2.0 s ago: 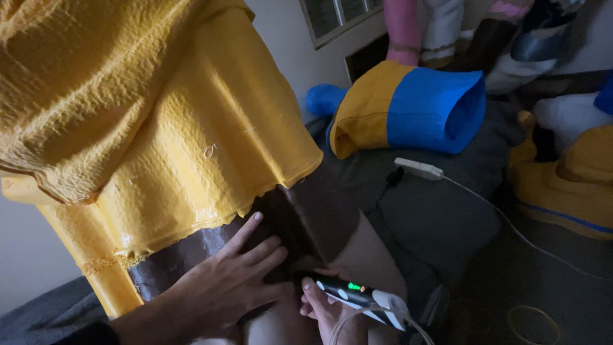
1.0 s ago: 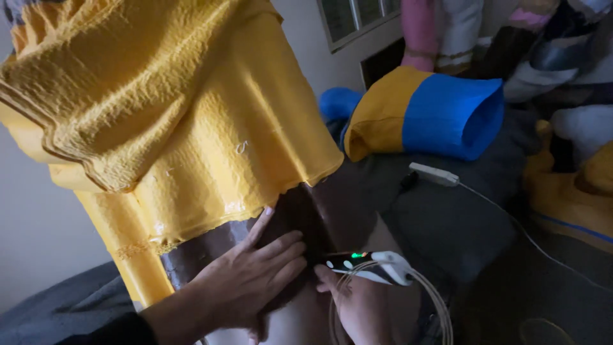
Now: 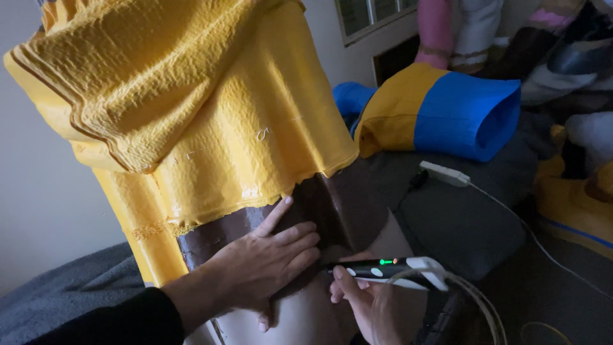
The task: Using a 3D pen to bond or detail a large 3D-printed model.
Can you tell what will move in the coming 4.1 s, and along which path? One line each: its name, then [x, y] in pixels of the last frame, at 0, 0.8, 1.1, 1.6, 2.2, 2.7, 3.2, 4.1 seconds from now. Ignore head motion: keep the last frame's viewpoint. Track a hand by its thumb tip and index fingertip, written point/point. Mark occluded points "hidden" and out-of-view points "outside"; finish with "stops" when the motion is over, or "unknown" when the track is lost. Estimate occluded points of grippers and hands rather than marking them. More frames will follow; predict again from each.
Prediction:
black and white 3D pen: [388, 270] [384, 285] [380, 288] [387, 285] [387, 264] [377, 269] [384, 264] [380, 271]
right hand: [338, 268]/[340, 268] [332, 280]/[336, 275] [324, 290]/[332, 279] [335, 282]/[339, 274] [338, 259]/[342, 268] [334, 257]/[340, 257] [337, 259]/[342, 265] [335, 260]/[342, 256]

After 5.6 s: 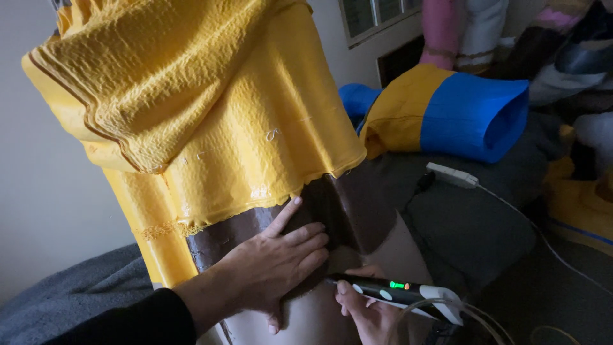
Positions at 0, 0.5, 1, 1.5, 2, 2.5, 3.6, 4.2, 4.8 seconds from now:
black and white 3D pen: [396, 293] [397, 288] [397, 297] [390, 307] [372, 325] [330, 327] [344, 318] [339, 319] [336, 319]
left hand: [270, 333]/[325, 245] [270, 334]/[321, 248] [270, 333]/[321, 248] [272, 334]/[318, 247] [273, 332]/[319, 248] [291, 307]/[328, 245] stops
right hand: [342, 285]/[349, 276] [344, 281]/[350, 272] [343, 286]/[350, 277] [334, 296]/[343, 286] [328, 303]/[338, 299] [315, 320]/[326, 304] [330, 307]/[341, 298] [324, 310]/[337, 296] [321, 313]/[334, 299]

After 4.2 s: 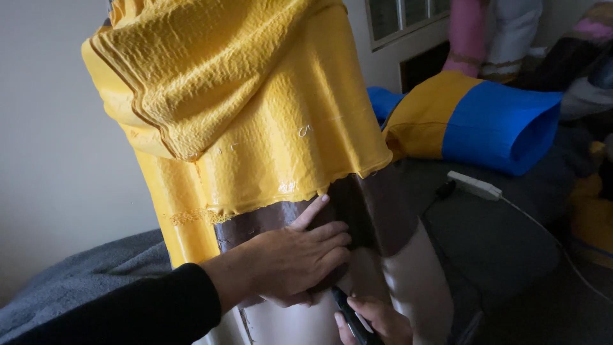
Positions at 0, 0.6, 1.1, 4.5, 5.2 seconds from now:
black and white 3D pen: [353, 321] [351, 321] [366, 316] [407, 316] [414, 282]
left hand: [307, 303]/[341, 250] [309, 301]/[344, 250] [327, 297]/[345, 253] [327, 291]/[348, 250] [337, 301]/[349, 253]
right hand: [340, 312]/[353, 298] [336, 314]/[350, 301] [343, 307]/[356, 294] [359, 292]/[365, 286] [369, 265]/[366, 268]

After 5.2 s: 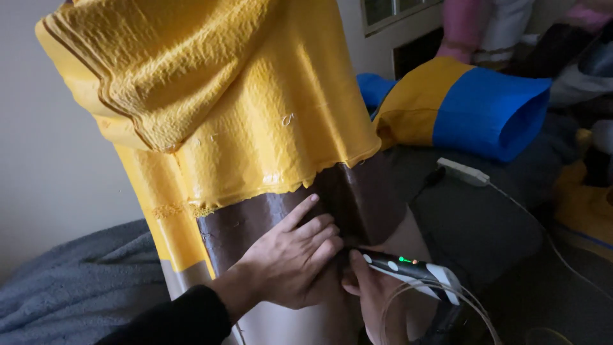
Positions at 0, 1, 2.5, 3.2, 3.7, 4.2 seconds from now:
black and white 3D pen: [402, 269] [406, 259] [383, 272] [403, 267] [409, 284] [439, 280]
left hand: [323, 290]/[335, 241] [320, 286]/[332, 239] [324, 286]/[332, 239] [326, 285]/[335, 239] [327, 288]/[338, 244] [325, 285]/[328, 262]
right hand: [357, 254]/[354, 256] [356, 250]/[353, 256] [347, 258]/[352, 248] [355, 250]/[354, 247] [357, 269]/[357, 265] [393, 262]/[390, 259]

